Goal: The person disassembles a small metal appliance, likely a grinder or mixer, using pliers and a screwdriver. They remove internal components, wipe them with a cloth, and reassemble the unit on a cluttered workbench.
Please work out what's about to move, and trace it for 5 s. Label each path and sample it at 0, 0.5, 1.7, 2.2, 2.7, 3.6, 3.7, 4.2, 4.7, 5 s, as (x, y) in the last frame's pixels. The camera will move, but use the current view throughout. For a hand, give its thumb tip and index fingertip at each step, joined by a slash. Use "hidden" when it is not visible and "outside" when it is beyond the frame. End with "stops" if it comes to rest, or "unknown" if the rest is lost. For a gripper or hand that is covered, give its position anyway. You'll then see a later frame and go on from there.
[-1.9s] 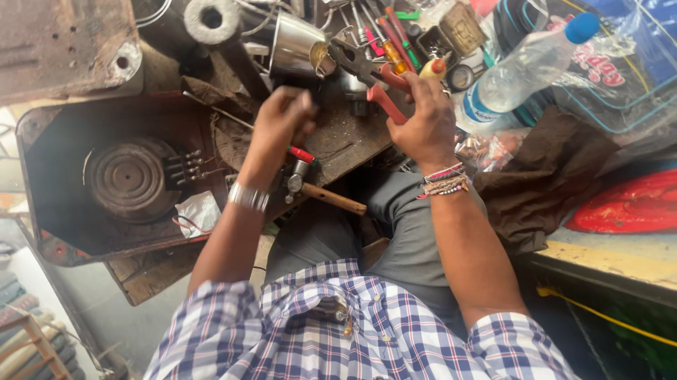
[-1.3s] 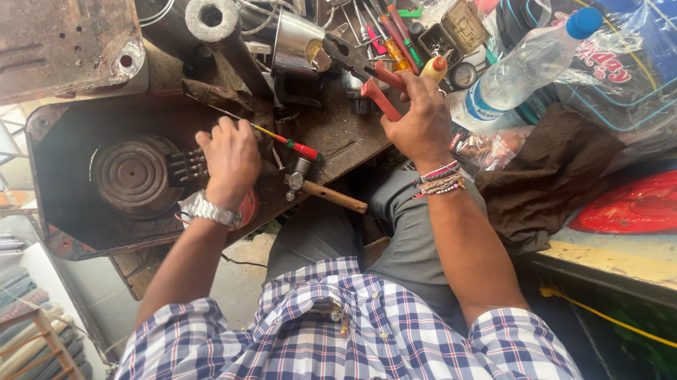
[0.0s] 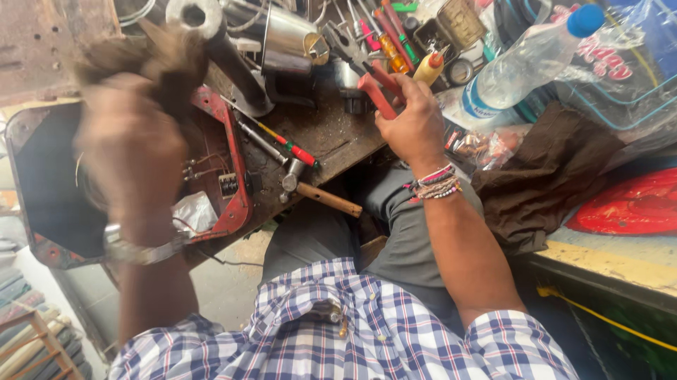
red-handled pliers: (363, 71) (358, 77) (339, 101) (347, 99) (401, 80) (355, 100) (363, 101) (352, 119) (367, 120) (407, 83)
small dirty brown rag: (153, 65) (218, 124) (312, 51) (312, 59) (325, 41) (311, 90) (312, 93) (299, 108) (306, 109) (283, 98)
round yellowish coupler: (315, 47) (310, 60) hidden hidden hidden hidden hidden hidden hidden (315, 70)
left hand: (142, 108)/(141, 98) (227, 166)/(202, 120) (310, 17)/(320, 31) (309, 15)/(328, 36) (297, 1)/(326, 7) (318, 51)/(324, 66) (316, 51)/(324, 69) (310, 73)/(314, 85) (311, 61)/(320, 74) (249, 71)/(257, 65)
right hand: (378, 115)/(392, 78) (376, 117)/(388, 82) (382, 121)/(378, 68) (373, 124)/(371, 79) (389, 115)/(388, 70) (365, 126)/(374, 92) (360, 124)/(374, 96) (347, 134)/(355, 108) (367, 128)/(367, 96) (383, 110)/(402, 77)

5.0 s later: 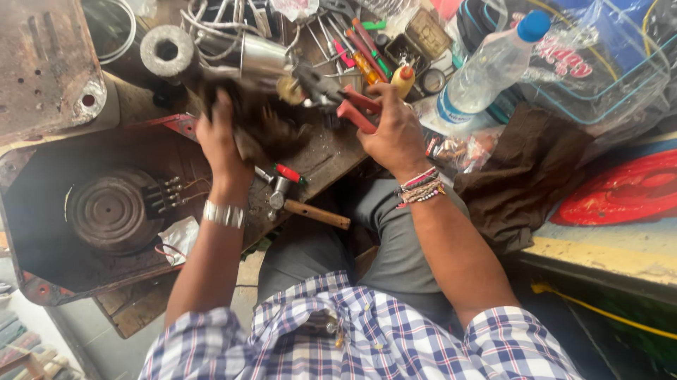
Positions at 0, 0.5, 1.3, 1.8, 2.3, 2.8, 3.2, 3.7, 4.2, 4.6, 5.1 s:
red-handled pliers: (338, 98) (356, 115) (330, 145) (313, 149) stops
small dirty brown rag: (259, 118) (223, 160) (223, 160) (223, 160) (223, 160) (254, 143) (247, 114) (281, 103) (246, 135) (233, 147) (266, 89)
round yellowish coupler: (289, 90) (310, 60) (282, 109) (287, 108) (309, 91) (331, 72) (335, 71) (298, 110) (257, 137) (242, 139) (273, 75)
metal mixer blade with shaft: (309, 102) (322, 59) (284, 90) (292, 89) (309, 93) (337, 97) (329, 91) hidden hidden hidden hidden
small steel mixer jar: (341, 87) (341, 87) (341, 87) (341, 87) (341, 87) (341, 87) (341, 87) (341, 87) (341, 87) (300, 105) (276, 143)
left hand: (225, 96)/(233, 89) (289, 141)/(249, 93) (263, 89)/(280, 109) (272, 88)/(285, 104) (293, 89)/(303, 99) (256, 179)/(259, 140) (246, 131)/(239, 109) (269, 93)/(281, 94) (228, 119)/(239, 115) (207, 118)/(229, 114) (238, 51)/(256, 47)
right hand: (358, 122)/(372, 90) (349, 123)/(349, 128) (341, 172)/(346, 150) (320, 113)/(334, 113) (323, 113)/(324, 108) (340, 95)/(339, 99) (341, 100)/(340, 103) (300, 135)/(296, 135) (343, 97)/(355, 50) (322, 137)/(324, 123) (358, 92)/(354, 80)

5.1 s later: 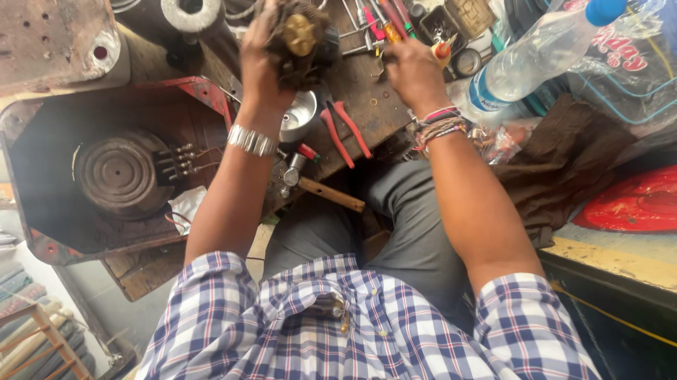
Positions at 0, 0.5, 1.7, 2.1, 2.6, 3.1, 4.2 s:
small dirty brown rag: (294, 51) (311, 37) (319, 42) (327, 40) stops
round yellowish coupler: (299, 35) (321, 29) (339, 34) (343, 36) (343, 39) stops
metal T-handle wrench: hidden hidden (456, 33) (332, 95) (321, 103) (325, 109) (310, 98)
left hand: (264, 3)/(283, 0) outside/(325, 4) (315, 10)/(335, 17) (323, 9)/(340, 16) stops
right hand: (387, 63)/(384, 49) (358, 36)/(358, 28) (468, 12)/(464, 17) (359, 104)/(346, 112) (340, 104)/(334, 108) (343, 112)/(339, 117) (329, 112)/(321, 119)

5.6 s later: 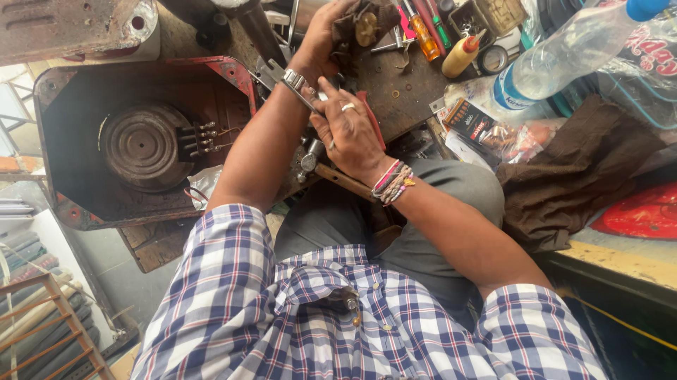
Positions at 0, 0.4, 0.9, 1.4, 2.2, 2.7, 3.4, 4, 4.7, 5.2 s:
small dirty brown rag: (352, 32) (356, 41) (364, 38) (363, 33) (365, 32) (354, 29) (352, 34) (375, 42) (374, 32) (372, 33)
round yellowish coupler: (366, 28) (369, 38) (372, 45) (370, 46) (373, 43) (361, 26) (367, 22) (404, 39) (404, 31) (403, 31)
metal T-handle wrench: (300, 95) (422, 57) (407, 63) (392, 68) (404, 80) (441, 59) (356, 97) (358, 103) stops
left hand: outside/(365, 8) (358, 3)/(370, 13) (370, 11)/(377, 18) (373, 14)/(378, 20) (370, 14)/(378, 6) outside outside/(354, 3) (366, 4)/(383, 2) (379, 21)/(379, 2) (379, 22)/(378, 4)
right hand: (313, 119)/(314, 93) (430, 70)/(429, 64) (428, 77)/(420, 63) (401, 84)/(402, 72) (415, 79)/(412, 81) (442, 67)/(432, 60) (365, 134)/(366, 122) (388, 54)/(400, 15) (446, 10)/(431, 7) (428, 21)/(420, 26)

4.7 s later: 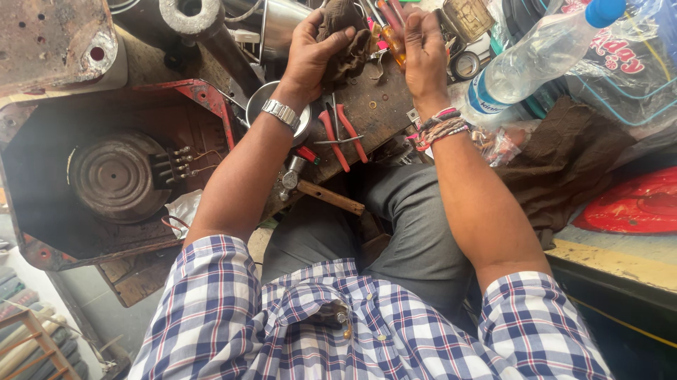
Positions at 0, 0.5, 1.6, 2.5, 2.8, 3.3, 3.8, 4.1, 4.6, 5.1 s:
small dirty brown rag: (345, 42) (344, 43) (304, 46) (197, 150) stops
round yellowish coupler: (376, 40) (374, 40) (391, 39) (378, 51) (370, 55) (368, 51) (370, 60) (370, 63) (370, 54) (368, 53)
metal mixer blade with shaft: hidden hidden (374, 35) (363, 49) (354, 55) (353, 52) (356, 59) (357, 61) (356, 54) (353, 54)
left hand: (349, 32)/(348, 13) (349, 33)/(347, 15) (308, 36)/(291, 13) (363, 55)/(366, 36) (357, 60)/(358, 48) (358, 59)/(356, 45) (355, 61)/(353, 51) (358, 64)/(356, 49) (357, 59)/(353, 44) (356, 57)/(351, 42)
right hand: (414, 18)/(400, 15) (399, 28)/(392, 33) (376, 59)/(387, 20) (368, 70)/(369, 34) (363, 74)/(364, 43) (398, 35)/(378, 66) (368, 64)/(383, 33) (370, 43)/(367, 74) (388, 37)/(373, 74) (410, 27)/(382, 32)

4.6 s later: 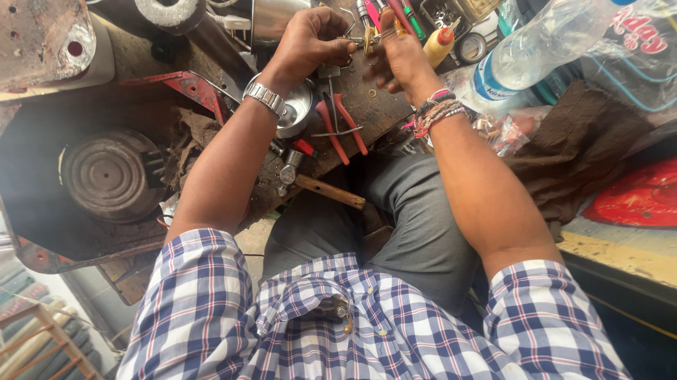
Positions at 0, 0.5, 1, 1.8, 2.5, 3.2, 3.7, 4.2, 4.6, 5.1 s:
round yellowish coupler: (367, 40) (365, 40) (355, 84) stops
left hand: (353, 47)/(349, 30) (352, 44)/(347, 28) (351, 42)/(347, 29) (352, 44)/(350, 29) (343, 28)/(349, 19) (350, 40)/(352, 22) (342, 27)/(350, 15) (342, 25)/(351, 15) (345, 30)/(355, 18) (346, 31)/(353, 21)
right hand: (387, 21)/(371, 61) (410, 10)/(380, 16) (377, 36)/(378, 42) (374, 28)/(373, 33) (366, 35)/(364, 27) (369, 44)/(368, 33) (385, 86)/(389, 80) (373, 29)/(377, 21) (359, 33)/(360, 27) (357, 41)/(358, 28)

